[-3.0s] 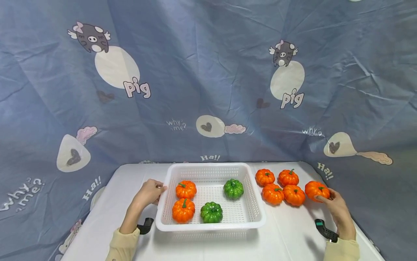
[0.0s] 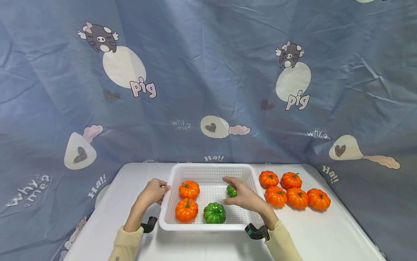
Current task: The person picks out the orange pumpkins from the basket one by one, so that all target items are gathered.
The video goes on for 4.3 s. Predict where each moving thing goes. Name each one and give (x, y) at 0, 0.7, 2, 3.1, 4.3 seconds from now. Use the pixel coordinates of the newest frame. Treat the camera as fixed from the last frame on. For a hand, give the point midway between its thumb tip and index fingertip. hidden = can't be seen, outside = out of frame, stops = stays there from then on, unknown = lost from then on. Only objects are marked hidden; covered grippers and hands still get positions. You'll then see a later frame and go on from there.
orange pumpkin: (187, 210) (187, 210) (185, 215) (230, 190) (283, 214)
right hand: (217, 189) (187, 204) (184, 215) (229, 188) (284, 210)

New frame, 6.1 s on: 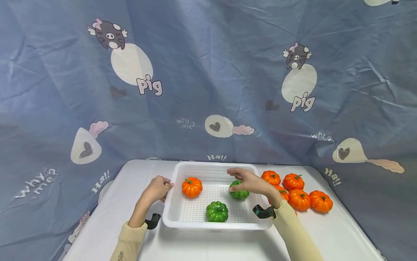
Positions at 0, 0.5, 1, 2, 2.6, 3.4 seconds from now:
orange pumpkin: (192, 187) (192, 187) (192, 188) (203, 185) (259, 184) hidden
right hand: (223, 180) (199, 181) (190, 187) (201, 185) (258, 183) unknown

